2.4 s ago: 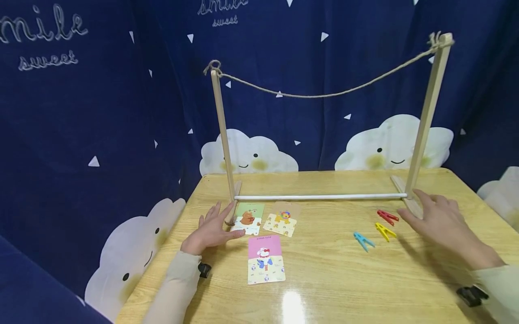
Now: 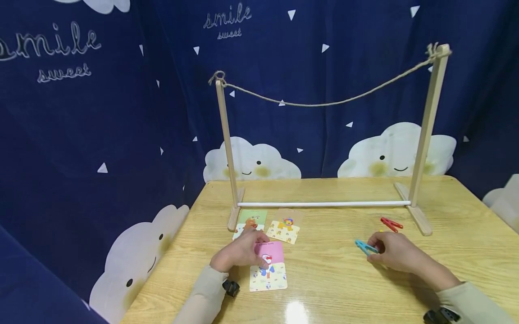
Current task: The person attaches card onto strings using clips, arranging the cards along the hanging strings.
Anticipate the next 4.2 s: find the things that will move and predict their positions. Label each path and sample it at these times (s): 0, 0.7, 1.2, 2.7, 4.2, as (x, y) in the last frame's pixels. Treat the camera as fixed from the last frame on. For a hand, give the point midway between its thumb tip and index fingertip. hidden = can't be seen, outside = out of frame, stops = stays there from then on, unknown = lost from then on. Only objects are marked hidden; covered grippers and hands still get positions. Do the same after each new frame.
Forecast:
pink cartoon card: (268, 265) (266, 264) (266, 258) (259, 224) (257, 190)
blue clothespin: (366, 247) (364, 243) (363, 237) (350, 206) (339, 155)
left hand: (271, 254) (267, 246) (265, 240) (259, 205) (255, 172)
right hand: (370, 254) (368, 249) (367, 244) (356, 208) (345, 153)

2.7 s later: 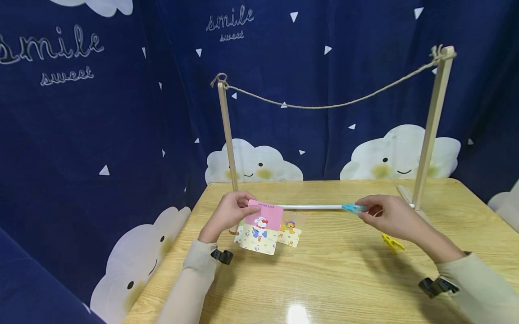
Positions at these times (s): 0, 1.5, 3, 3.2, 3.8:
pink cartoon card: (260, 227) (259, 192) (255, 163) (254, 160) (254, 148)
blue clothespin: (353, 209) (341, 158) (315, 104) (312, 100) (301, 90)
left hand: (261, 207) (256, 174) (250, 143) (249, 139) (249, 127)
right hand: (359, 211) (348, 155) (318, 96) (317, 92) (309, 79)

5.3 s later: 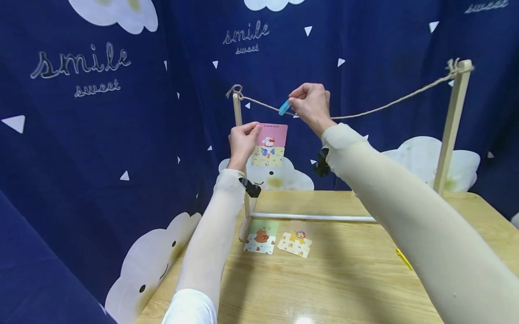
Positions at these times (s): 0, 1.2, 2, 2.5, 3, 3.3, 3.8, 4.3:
blue clothespin: (285, 107) (278, 116) stops
left hand: (263, 125) (266, 119) (268, 121) (266, 126) (264, 139) (264, 156) (266, 183) (271, 208)
right hand: (292, 99) (283, 106) (284, 106) (296, 107) (323, 130) (340, 149) (357, 180) (374, 203)

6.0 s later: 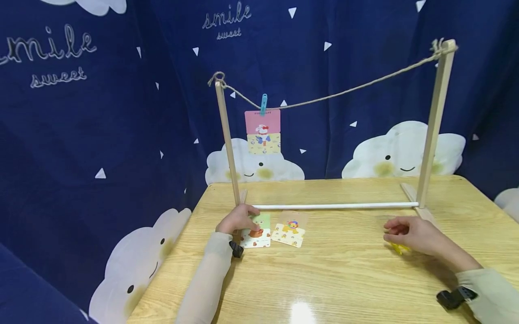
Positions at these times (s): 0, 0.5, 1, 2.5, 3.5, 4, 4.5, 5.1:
green cartoon card: (257, 230) (258, 232) (258, 233) (257, 234) (258, 232) (262, 228) (265, 224) (267, 220)
yellow clothespin: (397, 248) (393, 243) (394, 243) (387, 238) (385, 235) stops
left hand: (263, 221) (263, 222) (262, 222) (262, 221) (261, 215) (260, 208) (261, 205) (262, 202)
right hand: (385, 233) (388, 242) (396, 248) (389, 243) (387, 241) stops

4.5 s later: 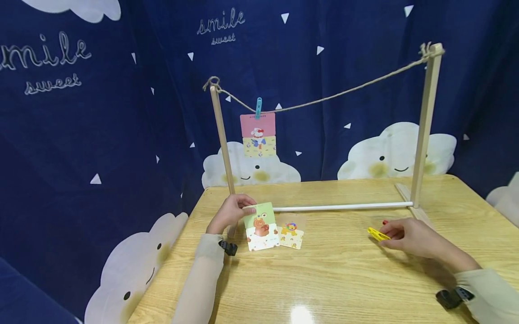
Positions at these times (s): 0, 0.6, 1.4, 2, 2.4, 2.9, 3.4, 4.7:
green cartoon card: (261, 226) (264, 222) (266, 216) (268, 210) (270, 209) (274, 204) (276, 195) (289, 162)
yellow clothespin: (378, 235) (377, 235) (376, 233) (370, 230) (366, 222) (365, 208) (363, 187) (345, 112)
left hand: (258, 208) (258, 204) (260, 198) (260, 194) (262, 192) (267, 188) (271, 176) (286, 144)
right hand: (380, 240) (379, 239) (378, 237) (373, 231) (371, 225) (369, 212) (369, 191) (350, 113)

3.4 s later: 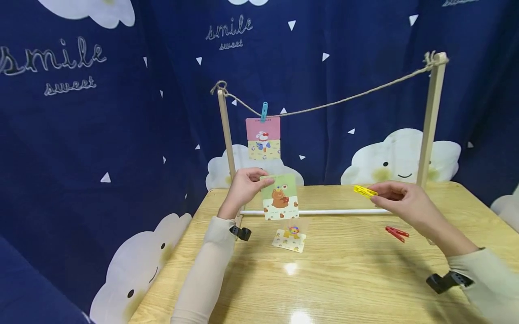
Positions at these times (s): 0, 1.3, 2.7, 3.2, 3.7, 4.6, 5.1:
green cartoon card: (280, 197) (294, 165) (303, 150) (303, 147) (302, 146) (300, 145) (302, 141)
yellow clothespin: (366, 192) (349, 117) (317, 94) (311, 98) (308, 102) (306, 108) (304, 110)
left hand: (275, 179) (290, 147) (299, 131) (300, 128) (299, 127) (297, 127) (299, 122)
right hand: (372, 195) (355, 118) (322, 87) (315, 92) (314, 96) (312, 101) (310, 102)

